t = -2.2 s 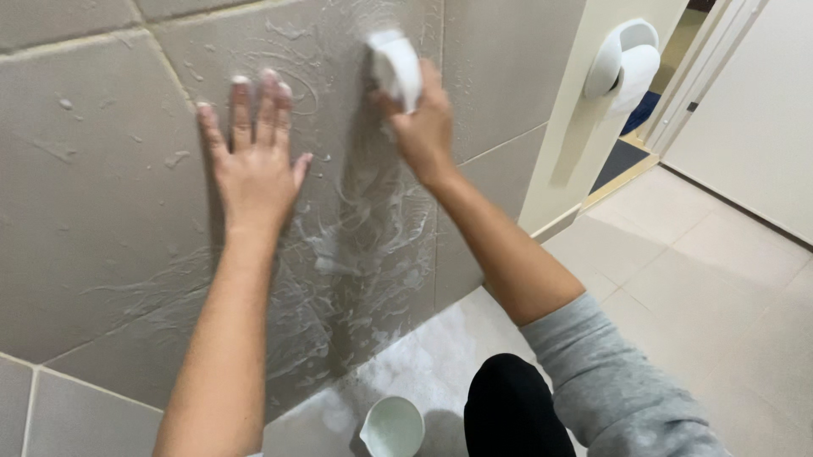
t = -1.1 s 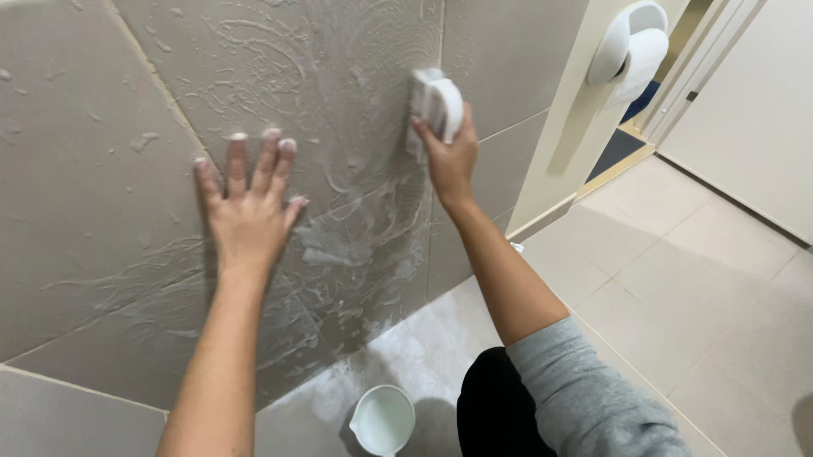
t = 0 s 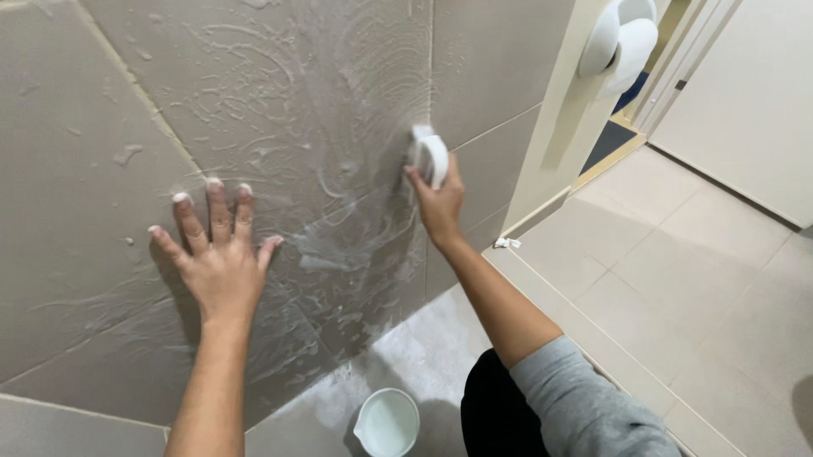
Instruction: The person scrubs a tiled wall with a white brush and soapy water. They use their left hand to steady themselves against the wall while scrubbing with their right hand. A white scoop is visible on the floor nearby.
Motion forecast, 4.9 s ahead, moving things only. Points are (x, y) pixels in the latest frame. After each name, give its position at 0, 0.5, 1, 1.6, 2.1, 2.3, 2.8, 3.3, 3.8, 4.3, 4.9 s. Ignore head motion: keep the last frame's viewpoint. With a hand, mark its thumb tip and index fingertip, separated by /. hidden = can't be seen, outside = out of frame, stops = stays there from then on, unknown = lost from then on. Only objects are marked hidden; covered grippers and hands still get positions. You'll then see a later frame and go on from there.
white scrub brush: (429, 157) (438, 113) (432, 24) (459, 59) (452, 147) (394, 203) (336, 218) (305, 211) (317, 186) (299, 151) (324, 109)
left hand: (282, 244)/(245, 187) (286, 248)/(259, 181) (286, 250)/(262, 184) (256, 259)/(232, 191) (250, 260)/(232, 201) (256, 258)/(238, 199) (284, 264)/(290, 219) (260, 266)/(256, 220) (260, 264)/(256, 219) (258, 265)/(254, 219) (235, 240)/(167, 171)
right hand: (405, 168)/(430, 147) (416, 126)/(442, 104) (402, 23)/(429, 2) (437, 68)/(469, 46) (432, 157)/(456, 143) (378, 215)/(399, 199) (327, 235)/(345, 210) (293, 230)/(318, 206) (304, 207)/(331, 183) (286, 174)/(312, 146) (302, 137)/(330, 104)

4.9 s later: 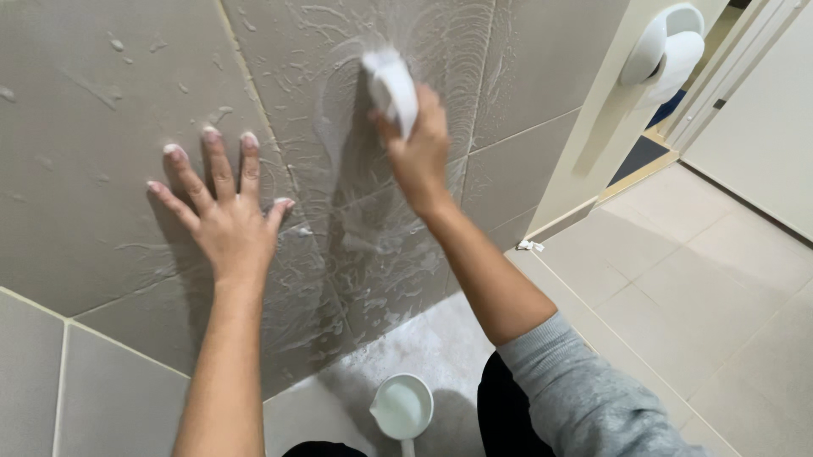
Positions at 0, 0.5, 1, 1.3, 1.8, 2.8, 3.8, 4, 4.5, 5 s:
white scrub brush: (391, 89) (418, 25) (367, 14) outside (279, 3) (274, 83) (276, 210) (308, 173) (322, 203) (295, 212)
left hand: (294, 205)/(249, 134) (292, 204)/(257, 125) (273, 221)/(245, 139) (243, 212)/(191, 127) (234, 230)/(195, 157) (241, 259)/(210, 196) (230, 253)/(218, 198) (231, 253)/(217, 198) (228, 255)/(218, 200) (185, 257)/(160, 213)
right hand: (369, 113)/(397, 84) (389, 46)/(420, 12) (361, 44)/outside (295, 14)/outside (273, 34)/outside (281, 122)/(283, 76) (275, 227)/(293, 206) (296, 198)/(319, 177) (312, 224)/(330, 207) (287, 236)/(303, 218)

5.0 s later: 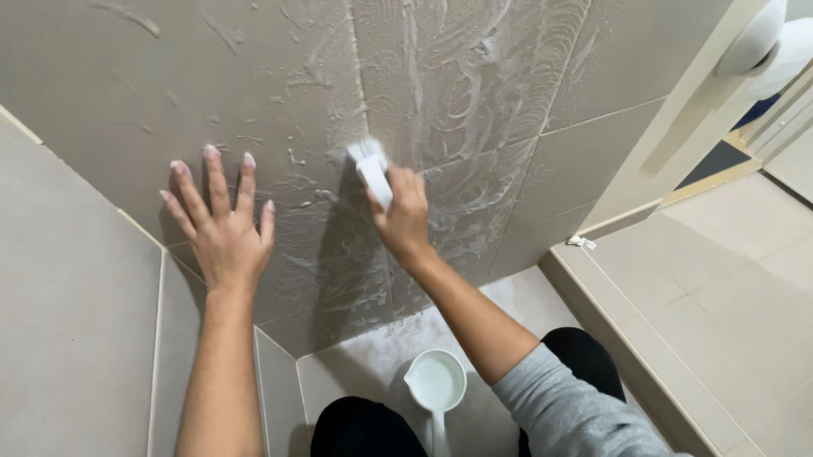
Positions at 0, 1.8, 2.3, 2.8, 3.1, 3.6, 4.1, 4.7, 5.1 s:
white scrub brush: (371, 173) outside outside (109, 6) (61, 13) outside (176, 25) (302, 51) (217, 79)
left hand: (271, 203)/(256, 159) (284, 181)/(240, 131) (265, 186)/(176, 142) (266, 191)/(170, 151) (263, 190)/(173, 156) (261, 202)/(181, 163) (284, 206)/(214, 169) (259, 221)/(176, 189) (271, 221)/(194, 183)
right hand: (361, 195)/(377, 180) (240, 27)/outside unknown

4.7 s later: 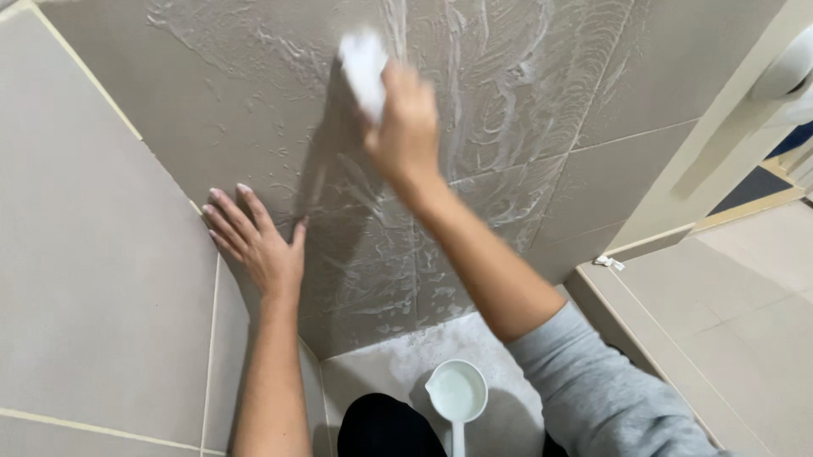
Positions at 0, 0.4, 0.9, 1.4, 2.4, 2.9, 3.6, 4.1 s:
white scrub brush: (363, 71) (292, 92) (273, 80) (285, 155) (273, 230) (325, 237) (415, 161) (436, 179)
left hand: (305, 222)/(240, 188) (316, 222)/(256, 184) (333, 216)/(268, 180) (319, 220)/(241, 197) (314, 259)/(247, 235) (300, 264)/(253, 226) (329, 255)/(285, 209) (365, 247)/(345, 199)
right hand: (369, 103)/(379, 67) (318, 124)/(308, 106) (290, 115)/(284, 89) (289, 174)/(295, 158) (284, 245)/(285, 229) (339, 250)/(341, 238) (396, 183)/(419, 167) (423, 198)/(442, 184)

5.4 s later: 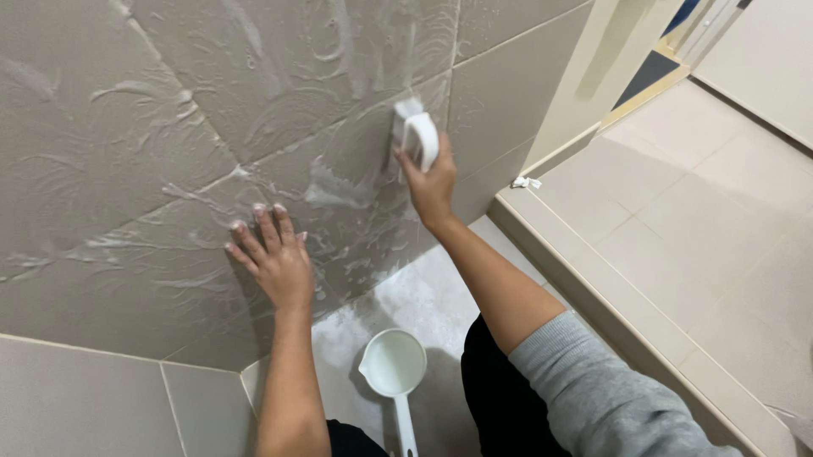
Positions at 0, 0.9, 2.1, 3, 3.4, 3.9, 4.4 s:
white scrub brush: (415, 136) (413, 118) (369, 146) (357, 157) (373, 151) (344, 166) (321, 192)
right hand: (395, 149)/(420, 134) (390, 133)/(417, 111) (365, 162)/(386, 137) (358, 172)/(377, 147) (370, 166)/(387, 145) (347, 181)/(364, 156) (332, 202)/(339, 180)

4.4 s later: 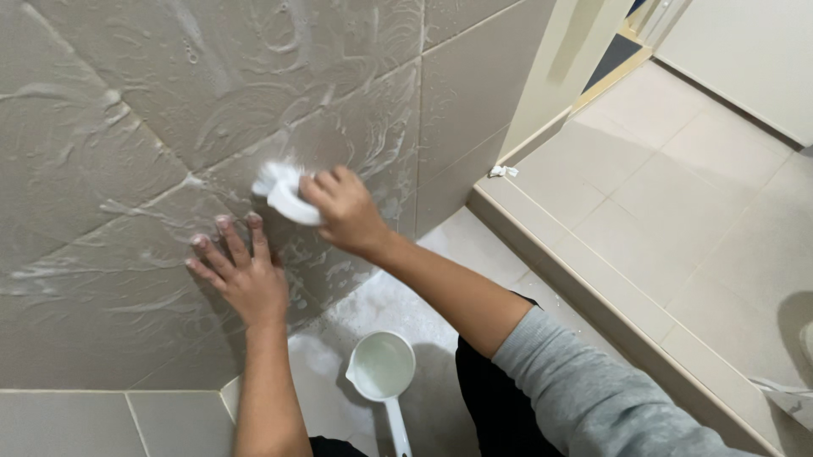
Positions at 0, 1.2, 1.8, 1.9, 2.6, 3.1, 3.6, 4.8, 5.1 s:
white scrub brush: (286, 194) (388, 129) (396, 103) (420, 93) (377, 143) (395, 134) (342, 176) (344, 298) (344, 323)
left hand: (270, 253)/(254, 212) (281, 248)/(253, 214) (282, 249)/(254, 216) (282, 248)/(254, 212) (277, 253)/(260, 208) (276, 255)/(261, 207) (278, 253)/(263, 208) (243, 263)/(221, 227) (252, 262)/(228, 222)
right hand: (299, 204)/(305, 180) (372, 135)/(397, 116) (377, 112)/(404, 81) (403, 97)/(427, 79) (364, 153)/(389, 131) (379, 141)/(402, 126) (341, 198)/(355, 174) (375, 361)/(377, 356) (350, 335)/(353, 319)

